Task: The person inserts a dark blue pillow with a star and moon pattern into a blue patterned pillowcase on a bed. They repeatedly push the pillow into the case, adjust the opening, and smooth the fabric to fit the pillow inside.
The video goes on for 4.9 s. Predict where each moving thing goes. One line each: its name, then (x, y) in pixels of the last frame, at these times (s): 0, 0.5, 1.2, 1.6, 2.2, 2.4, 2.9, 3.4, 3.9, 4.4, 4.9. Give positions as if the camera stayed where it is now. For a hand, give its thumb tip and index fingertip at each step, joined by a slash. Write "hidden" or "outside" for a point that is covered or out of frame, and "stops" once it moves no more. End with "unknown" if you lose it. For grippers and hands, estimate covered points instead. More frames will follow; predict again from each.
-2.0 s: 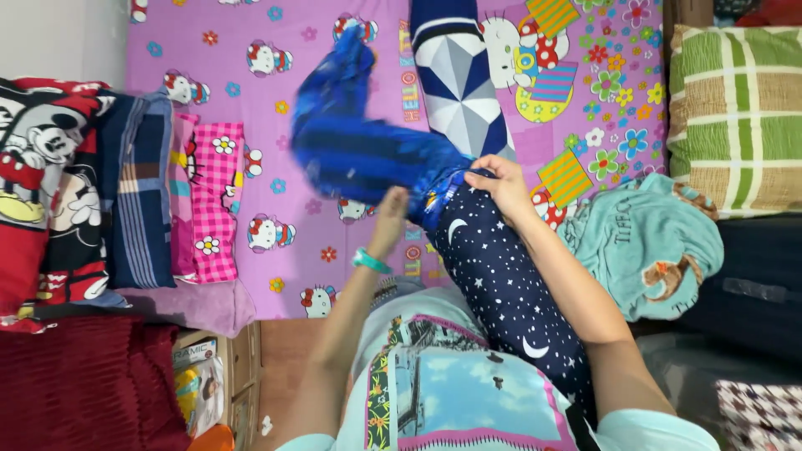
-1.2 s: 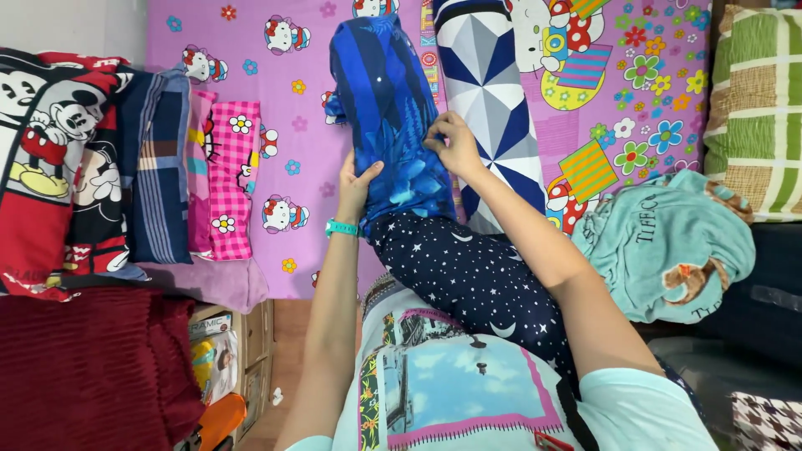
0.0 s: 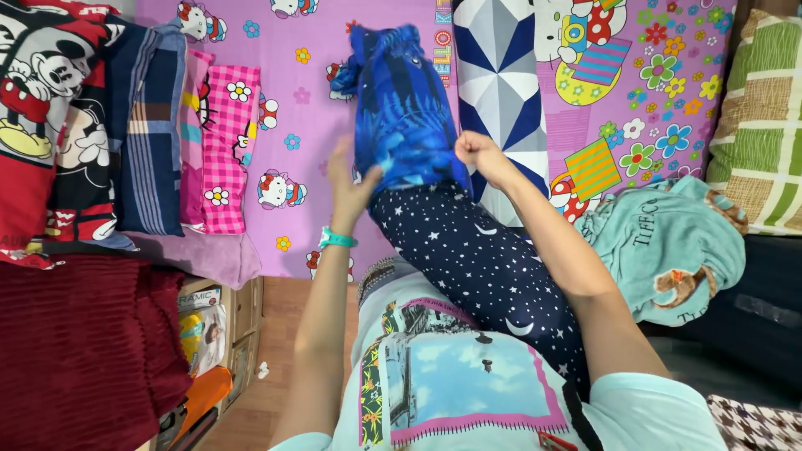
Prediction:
dark blue star and moon bolster pillow: (486, 269) (489, 276) (498, 276) (502, 274) (496, 277) (501, 281) (516, 281) (531, 274) (489, 258) (485, 267) (505, 260)
blue leaf-patterned pillowcase: (401, 115) (408, 108) (399, 89) (370, 134) (391, 132) (396, 131) (353, 148) (339, 193) (388, 125) (346, 149) (299, 107)
left hand: (382, 168)/(347, 139) (409, 161)/(415, 147) (407, 182)/(417, 162) (437, 231)/(435, 223) (394, 221)/(387, 214) (407, 230)/(408, 219) (388, 195)/(393, 208) (459, 228)/(447, 233) (378, 237)/(384, 216) (406, 180)/(399, 184) (398, 185)/(390, 199)
right hand: (454, 158)/(460, 158) (432, 179)/(433, 185) (440, 160)/(450, 158) (454, 149)/(464, 148) (459, 188)/(454, 178) (470, 173)/(471, 166) (487, 213)/(486, 204) (498, 163)/(508, 164) (438, 162)/(442, 149) (415, 167)/(417, 140) (463, 188)/(446, 165)

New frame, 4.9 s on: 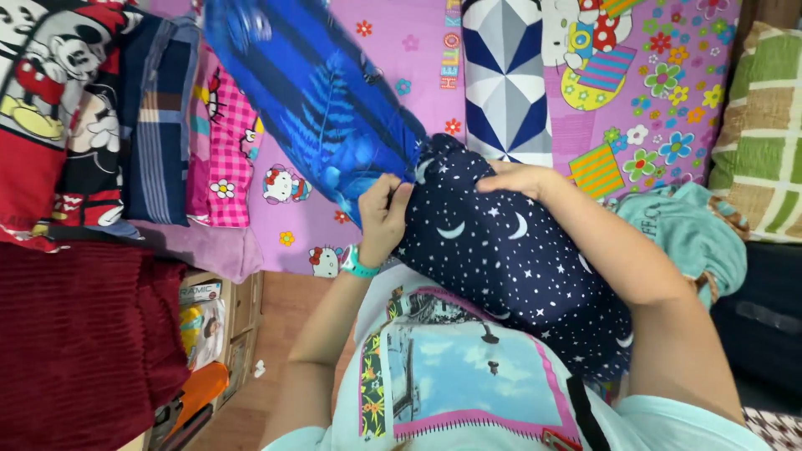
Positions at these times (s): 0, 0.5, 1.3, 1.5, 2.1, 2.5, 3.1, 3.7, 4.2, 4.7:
dark blue star and moon bolster pillow: (514, 261) (575, 174) (538, 194) (540, 205) (539, 163) (530, 197) (512, 227) (476, 225) (482, 217) (476, 224)
blue leaf-patterned pillowcase: (313, 100) (339, 117) (347, 138) (353, 144) (362, 125) (353, 93) (415, 83) (395, 90) (435, 72) (367, 116)
left hand: (410, 181)/(401, 195) (432, 149)/(427, 160) (452, 168)/(448, 160) (455, 166)/(452, 161) (454, 139)/(444, 139) (464, 160)/(467, 154) (433, 189)/(429, 186) (420, 194)/(410, 175) (412, 164)/(408, 162) (405, 195)/(389, 181)
right hand: (473, 187)/(454, 165) (469, 167)/(453, 135) (462, 206)/(468, 173) (460, 204)/(465, 175) (473, 169)/(470, 154) (459, 163)/(452, 139) (499, 150)/(500, 125) (471, 153)/(469, 133) (489, 140)/(493, 119) (458, 153)/(457, 132)

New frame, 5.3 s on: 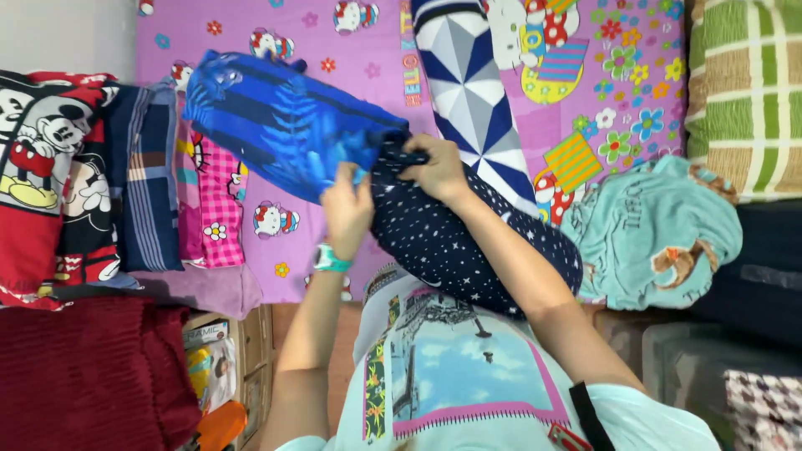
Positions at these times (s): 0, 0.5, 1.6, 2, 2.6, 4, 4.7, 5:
dark blue star and moon bolster pillow: (457, 244) (458, 242) (449, 245) (451, 250) (541, 143) (566, 125) stops
blue leaf-patterned pillowcase: (294, 125) (318, 133) (349, 111) (357, 137) (389, 178) (495, 143) (470, 151) (474, 143)
left hand: (367, 173)/(360, 167) (356, 163)/(357, 155) (373, 193)/(370, 194) (336, 190)/(353, 189) (461, 220)/(466, 220) (436, 174)/(440, 174) (434, 177)/(441, 153) (455, 178)/(465, 151)
right hand: (405, 176)/(409, 155) (362, 218)/(355, 210) (394, 171)/(402, 177) (407, 209)/(406, 176) (531, 132)/(525, 114) (463, 186)/(453, 180) (490, 195)/(474, 185) (508, 182)/(459, 173)

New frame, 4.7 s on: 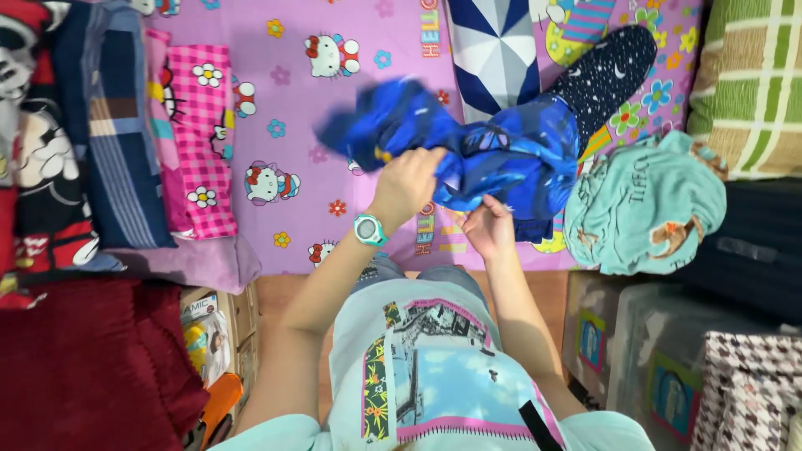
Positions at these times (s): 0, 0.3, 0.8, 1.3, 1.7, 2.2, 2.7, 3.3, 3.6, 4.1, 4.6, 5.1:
blue leaf-patterned pillowcase: (470, 148) (480, 145) (469, 163) (444, 169) (415, 184) (430, 178) (441, 176) (448, 175) (455, 176) (454, 179) (459, 177) (466, 173)
left hand: (430, 178)/(440, 153) (460, 192)/(475, 163) (382, 178)/(399, 173) (324, 161)/(322, 158) (252, 206)/(228, 196) (334, 234)/(326, 218) (347, 229)/(312, 210) (350, 224)/(346, 212) (356, 220)/(366, 219) (367, 217)/(379, 216) (372, 195)/(387, 196) (386, 220)/(385, 207)
right hand: (488, 195)/(470, 182) (510, 185)/(456, 169) (481, 174)/(437, 168) (445, 196)/(443, 205) (413, 165)/(412, 157) (354, 226)/(351, 235) (381, 196)/(367, 202) (393, 218)/(385, 210) (399, 209)/(400, 206) (406, 214)/(405, 208) (417, 233)/(423, 195) (422, 206)/(415, 198)

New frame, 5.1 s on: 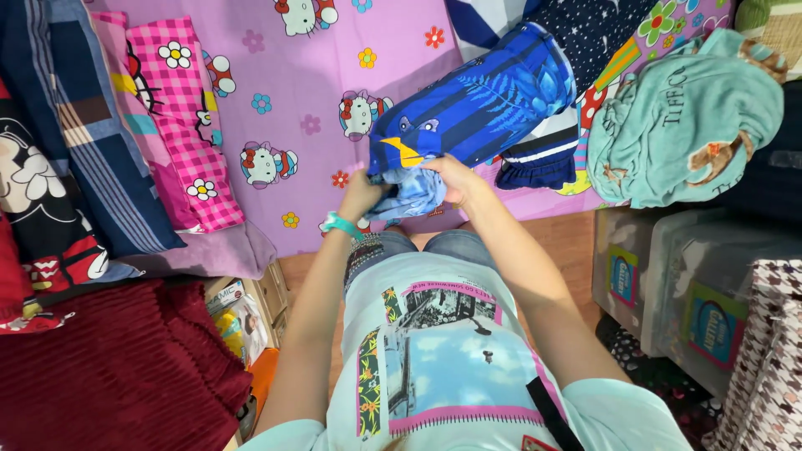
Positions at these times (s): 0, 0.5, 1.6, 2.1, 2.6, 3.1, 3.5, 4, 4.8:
dark blue star and moon bolster pillow: (576, 44) (576, 44) (576, 44) (576, 44) (576, 44) (590, 30) (584, 23) (584, 17) (563, 17)
blue leaf-patterned pillowcase: (466, 115) (482, 115) (488, 108) (508, 95) (531, 86) (540, 124) (524, 119) (491, 107) (480, 87)
left hand: (388, 183)/(385, 169) (402, 159)/(409, 151) (428, 147)/(413, 133) (438, 84)/(425, 47) (473, 64)/(465, 30) (507, 109)/(506, 72) (469, 160)/(467, 135) (442, 161)/(444, 152) (431, 139)/(411, 135)
right hand: (423, 162)/(414, 154) (463, 157)/(472, 131) (444, 133)/(448, 100) (456, 179)/(484, 130) (467, 161)/(480, 138) (521, 153)/(531, 132) (490, 192)/(494, 171) (501, 102)/(511, 101) (438, 122)/(453, 111)

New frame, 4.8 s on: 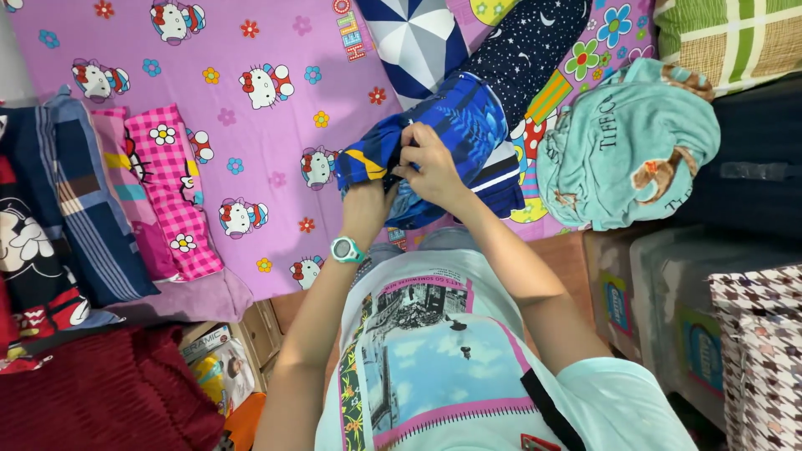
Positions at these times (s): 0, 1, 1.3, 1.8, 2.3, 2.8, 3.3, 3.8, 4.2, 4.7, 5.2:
dark blue star and moon bolster pillow: (508, 75) (516, 76) (539, 68) (532, 65) (508, 69) (503, 68) (498, 80) (497, 74) (507, 64) (517, 72) (523, 71)
blue leaf-patterned pillowcase: (432, 140) (431, 133) (446, 132) (420, 150) (413, 171) (418, 180) (418, 184) (426, 162) (411, 166) (414, 129) (403, 138)
left hand: (398, 189)/(379, 186) (394, 149)/(386, 160) (404, 167)/(402, 170) (377, 200)/(379, 198) (380, 238)/(376, 234) (385, 252)/(384, 248) (389, 248)/(388, 244) (400, 226)/(397, 225) (384, 218)/(384, 214) (343, 149)/(349, 140) (302, 170)/(314, 176)
right hand: (395, 173)/(406, 163) (434, 194)/(437, 177) (500, 169)/(499, 167) (469, 140)/(473, 140) (423, 133)/(427, 130) (402, 143)/(397, 136) (389, 172)/(383, 162) (379, 189)/(373, 178) (455, 78)/(462, 80) (450, 186)/(456, 187) (470, 145)/(456, 160)

